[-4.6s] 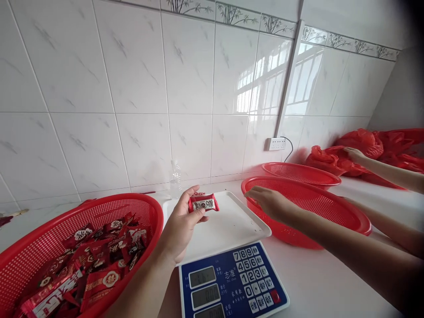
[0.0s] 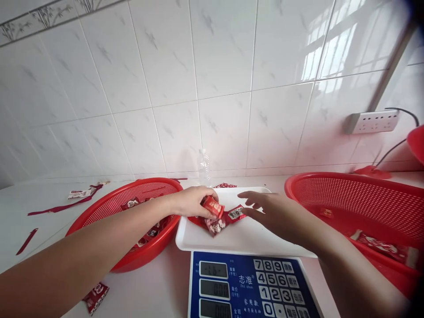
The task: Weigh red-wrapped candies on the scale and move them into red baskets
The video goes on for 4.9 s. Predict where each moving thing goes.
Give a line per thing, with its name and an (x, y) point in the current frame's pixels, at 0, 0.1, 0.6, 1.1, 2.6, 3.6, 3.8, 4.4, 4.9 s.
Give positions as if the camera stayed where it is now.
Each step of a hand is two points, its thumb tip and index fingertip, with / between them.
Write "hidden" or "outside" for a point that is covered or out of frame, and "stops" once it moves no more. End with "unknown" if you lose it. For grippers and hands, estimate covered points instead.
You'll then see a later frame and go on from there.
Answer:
handful of red and maroon candies: (212, 207) (220, 220) (226, 225) (233, 222) stops
left hand: (214, 217)/(219, 206) (213, 220)/(224, 195) (232, 235)/(223, 191) (243, 236)/(232, 187) (144, 218)/(149, 211) (162, 220)/(163, 212) (173, 212)/(172, 205) (169, 218)/(168, 216) (162, 185)/(165, 185)
right hand: (245, 206)/(238, 198) (244, 212)/(236, 200) (245, 227)/(230, 206) (244, 216)/(235, 204) (232, 207)/(222, 192) (232, 207)/(221, 196) (232, 207)/(222, 197) (232, 209)/(222, 196) (238, 204)/(228, 189)

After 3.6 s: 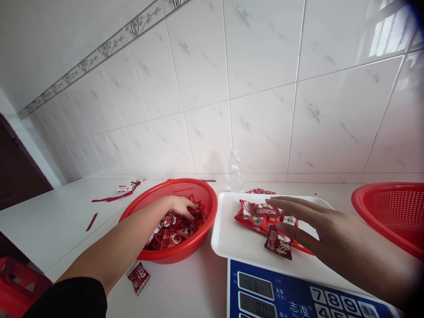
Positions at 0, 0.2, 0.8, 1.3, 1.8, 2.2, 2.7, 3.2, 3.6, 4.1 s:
small orange-red candy: hidden hidden hidden (197, 179) (262, 232) (258, 236) stops
left hand: (194, 220)/(194, 212) (204, 213)/(202, 206) (200, 219)/(198, 216) (195, 186)/(198, 185) (273, 237)/(274, 207) (282, 237)/(269, 201) (198, 216)/(197, 206) (199, 230)/(202, 223) (196, 211)/(190, 212) (200, 193)/(200, 194)
right hand: (281, 217)/(264, 203) (281, 217)/(265, 204) (280, 219)/(264, 203) (287, 214)/(272, 196) (309, 236)/(289, 212) (306, 233)/(285, 215) (300, 223)/(282, 209) (299, 223)/(281, 209) stops

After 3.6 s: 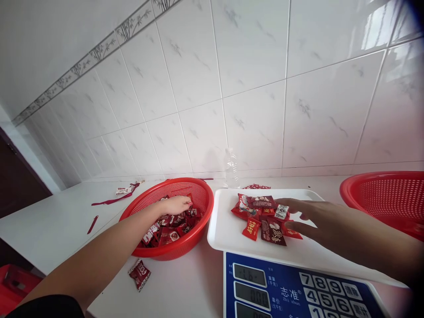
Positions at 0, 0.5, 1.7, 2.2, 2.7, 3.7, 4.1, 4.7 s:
small dark candy with white logo: hidden (197, 194) (422, 267) stops
left hand: (193, 209)/(188, 210) (196, 191)/(196, 193) (256, 185)/(248, 171) (220, 181)/(229, 160) (212, 173)/(219, 162) (197, 166)/(208, 159) (197, 168)/(208, 160) (201, 170)/(211, 160)
right hand: (287, 216)/(273, 202) (288, 217)/(273, 203) (295, 230)/(277, 214) (293, 227)/(279, 218) (283, 216)/(267, 201) (276, 200)/(273, 200) (243, 223)/(244, 195) (254, 200)/(254, 199)

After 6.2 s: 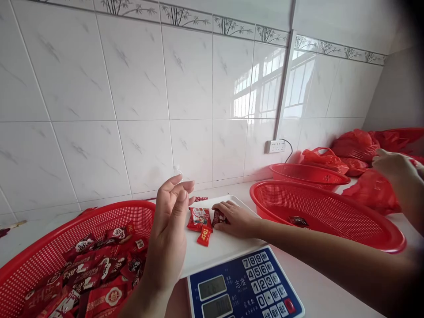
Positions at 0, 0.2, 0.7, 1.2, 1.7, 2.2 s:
handful of red and maroon candies: (219, 217) (218, 211) (268, 184) hidden hidden hidden
left hand: (181, 190)/(183, 177) (182, 190)/(184, 178) (183, 190)/(184, 178) (184, 192)/(185, 180) (182, 190)/(182, 178) (190, 195)/(189, 179)
right hand: (216, 226)/(211, 211) (217, 218)/(211, 207) (262, 189)/(259, 179) (223, 216)/(219, 201) (190, 228)/(188, 217) (258, 184)/(258, 184)

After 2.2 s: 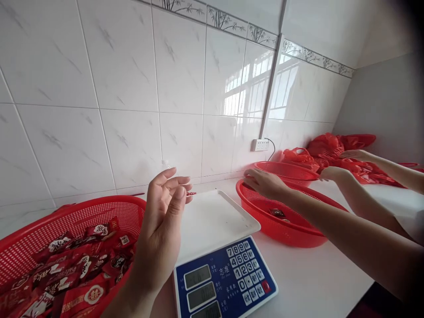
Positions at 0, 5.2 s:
left hand: (177, 186)/(177, 172) (139, 262)/(140, 248)

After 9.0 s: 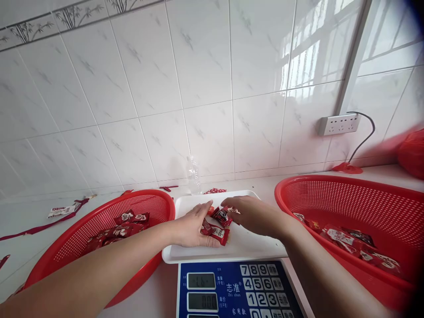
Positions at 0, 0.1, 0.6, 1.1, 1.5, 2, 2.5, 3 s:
red candy bar with white label: (215, 231) (215, 231) (218, 229) (219, 231) (218, 219) (216, 224) stops
bunch of small red candies: (218, 216) (218, 215) (223, 217) (222, 208) (225, 207) (238, 187) (232, 189) (232, 190)
left hand: (223, 250)/(210, 201) (223, 249)/(210, 200) (227, 245)/(216, 201) (230, 249)/(220, 201) (230, 228)/(220, 197) (161, 216)/(161, 213) (158, 246)/(163, 236) (149, 218)/(147, 215)
right hand: (230, 211)/(222, 216) (228, 217)/(217, 216) (233, 206)/(221, 203) (232, 212)/(221, 205) (232, 210)/(223, 207) (230, 190)/(229, 181) (226, 196)/(224, 187) (227, 195)/(223, 186)

